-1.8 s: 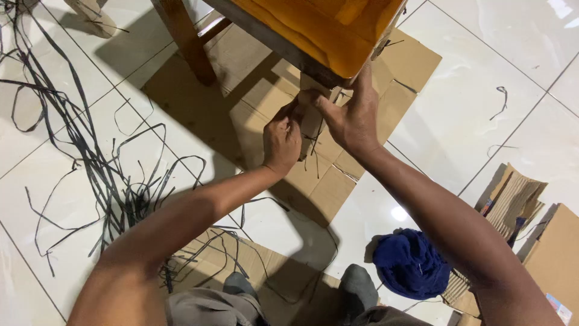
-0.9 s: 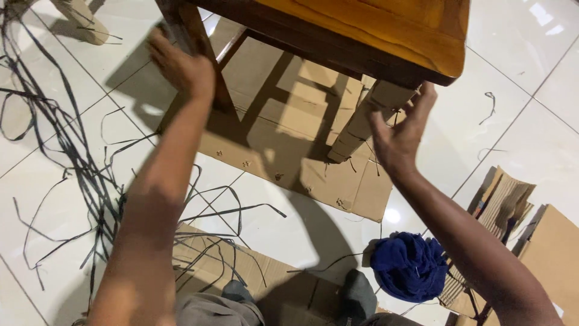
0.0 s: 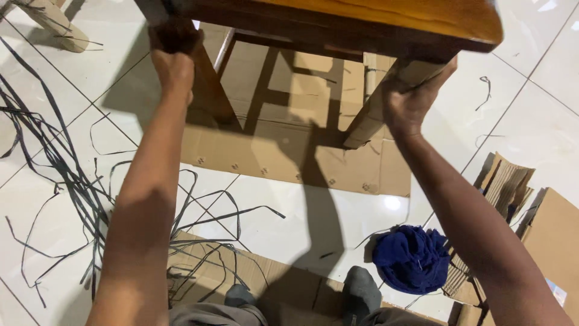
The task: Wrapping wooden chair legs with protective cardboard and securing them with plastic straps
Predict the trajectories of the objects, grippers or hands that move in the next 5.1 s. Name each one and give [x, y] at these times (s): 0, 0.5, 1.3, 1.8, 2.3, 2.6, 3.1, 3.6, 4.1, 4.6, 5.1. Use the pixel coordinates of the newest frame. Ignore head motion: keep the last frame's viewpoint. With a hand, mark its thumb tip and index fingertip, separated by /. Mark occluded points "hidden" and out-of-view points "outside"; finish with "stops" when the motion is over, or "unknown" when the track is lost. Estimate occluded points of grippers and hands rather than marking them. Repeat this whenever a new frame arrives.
glossy wooden chair: [339, 23] [369, 19] [350, 21] [355, 14] [369, 24] [372, 20] [355, 51] stops
large flat cardboard sheet: [299, 118] [331, 119] [328, 108] [331, 102] [334, 114] stops
corrugated cardboard strip: [498, 199] [498, 199] [498, 199] [498, 199] [498, 199] [498, 199] [498, 199] [498, 199] [498, 199] [550, 233] [509, 207]
left hand: [194, 38]/[171, 20] [268, 87]/[260, 84] [281, 91]/[272, 75] [301, 94]/[285, 79] [343, 117]/[325, 97] [336, 132]/[319, 120] [285, 159]/[284, 147] [277, 184]/[281, 177] [337, 199]/[339, 195] [338, 206]/[340, 201] [336, 199]/[339, 195]
right hand: [396, 82]/[444, 45] [452, 83]/[496, 57] [445, 68]/[477, 53] [437, 69]/[469, 50] [447, 81]/[469, 54] [401, 108]/[412, 89] [339, 188]/[332, 180] [348, 200]/[344, 196] [434, 223]/[431, 214] [447, 234]/[449, 221] [456, 213]/[460, 211]

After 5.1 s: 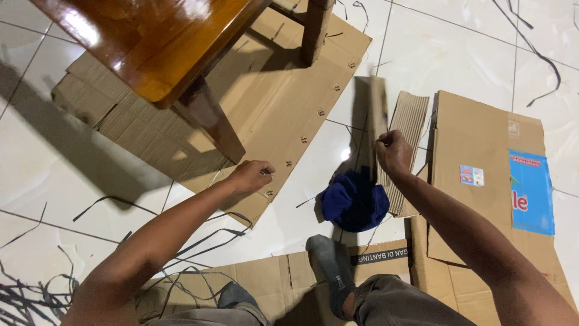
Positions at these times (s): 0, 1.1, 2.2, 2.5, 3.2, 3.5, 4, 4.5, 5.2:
corrugated cardboard strip: [378, 122] [349, 101] [186, 129] [181, 131] [184, 142] [188, 154] [188, 154] [223, 139] [227, 130]
corrugated cardboard strip: [383, 127] [374, 116] stops
left hand: [269, 179]/[273, 174] [271, 174]/[275, 167] [210, 153]/[203, 147] [202, 151]/[195, 131] [210, 156]/[204, 150] [200, 171]/[196, 162] [168, 201]/[169, 190] [216, 176]/[213, 168] [196, 190]/[191, 179]
right hand: [379, 145]/[382, 142] [345, 158]/[347, 158] [239, 158]/[250, 140] [226, 153]/[238, 137] [233, 160]/[246, 142] [245, 166]/[257, 148] [254, 183]/[265, 172] [240, 174]/[247, 156] [258, 192]/[265, 181]

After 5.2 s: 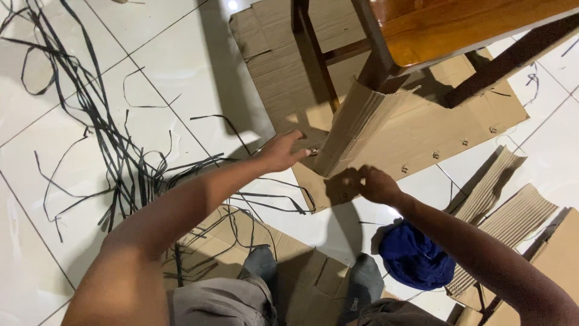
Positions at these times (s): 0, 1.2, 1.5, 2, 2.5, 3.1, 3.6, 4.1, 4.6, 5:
black plastic strap: hidden hidden hidden hidden hidden [176, 176] [193, 168] [229, 184] [246, 196] [249, 188]
left hand: [305, 152]/[302, 139] [192, 231]/[192, 224] [177, 249]/[172, 246] [150, 254]/[145, 254] [164, 245]/[161, 247] [169, 243]/[166, 245] [182, 220]/[180, 222] [198, 203]/[201, 176] [218, 222]/[224, 220] [217, 211]/[223, 200]
right hand: [351, 184]/[359, 180] [242, 195]/[241, 191] [208, 188]/[203, 183] [217, 205]/[202, 203] [186, 171]/[175, 164] [187, 172]/[172, 169] [202, 164]/[201, 159] [230, 188]/[227, 179] [253, 183]/[258, 184] [267, 178]/[276, 185]

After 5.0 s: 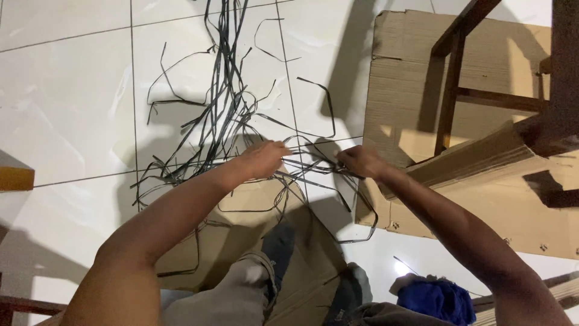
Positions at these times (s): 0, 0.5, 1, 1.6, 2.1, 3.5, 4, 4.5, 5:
corrugated cardboard strip: [466, 163] [466, 163] [466, 163] [466, 163] [482, 153] [501, 141] [507, 141] [508, 144] [503, 150]
black plastic strap: [317, 158] [367, 160] [391, 175] [441, 181] [478, 162] [556, 157] [554, 152] [536, 157] [523, 162]
left hand: [280, 161]/[289, 156] [359, 168]/[354, 173] [380, 153]/[377, 162] [422, 169]/[413, 173] [471, 154]/[455, 146] [542, 158]/[526, 118] [547, 155]/[537, 121] [529, 158]/[541, 118] [500, 168]/[522, 108]
right hand: [338, 159]/[340, 170] [379, 135]/[369, 157] [398, 189]/[393, 207] [454, 196]/[447, 183] [489, 172]/[507, 169] [556, 185]/[533, 178] [577, 144]/[558, 145] [518, 132]/[548, 142] [530, 136]/[532, 139]

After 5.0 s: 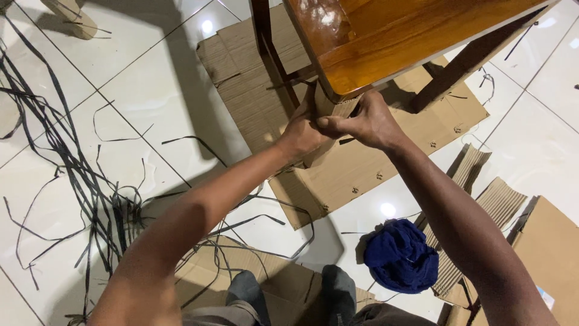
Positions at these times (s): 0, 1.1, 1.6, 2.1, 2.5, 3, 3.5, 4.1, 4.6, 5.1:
black plastic strap: [342, 127] [314, 112] [320, 118] [333, 116] [331, 122] [341, 127] [343, 128] [338, 128] [337, 122] [333, 128]
left hand: [341, 133]/[320, 81] [306, 103]/[304, 105] [312, 110]/[312, 108] [325, 116]/[319, 121] [327, 121]/[323, 120] [329, 133]/[334, 135] [335, 123]/[340, 122] [332, 124]/[340, 120] [328, 124]/[334, 120] [322, 127]/[327, 129]
right hand: [321, 116]/[325, 116] [320, 116]/[328, 106] [325, 122]/[349, 105] [343, 113]/[356, 113] [341, 126]/[342, 127] [344, 129]/[349, 124] [354, 134]/[349, 136] [350, 136]/[344, 135] [351, 124]/[349, 124] [337, 131]/[338, 130]

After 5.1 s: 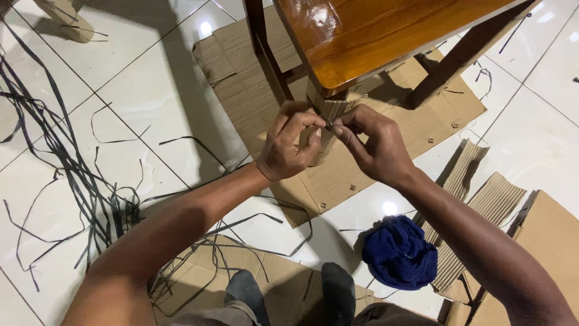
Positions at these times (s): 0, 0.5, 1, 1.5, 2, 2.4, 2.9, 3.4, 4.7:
black plastic strap: [328, 125] [326, 124] [324, 118] [326, 120] [322, 115] [321, 114] [324, 116] [323, 116] [315, 123]
left hand: [318, 124]/[323, 126] [320, 125]/[321, 124] [309, 109]/[310, 113] [304, 101]/[307, 102] [300, 98]/[302, 98] [299, 106]/[297, 102] [309, 121]/[314, 127] [303, 107]/[306, 110] [313, 127]/[312, 134]
right hand: [333, 128]/[334, 127] [331, 128]/[330, 126] [340, 127]/[338, 122] [346, 137]/[345, 142] [334, 123]/[333, 122] [338, 123]/[325, 122] [341, 123]/[332, 124] [343, 124]/[338, 130] [323, 127]/[317, 117]

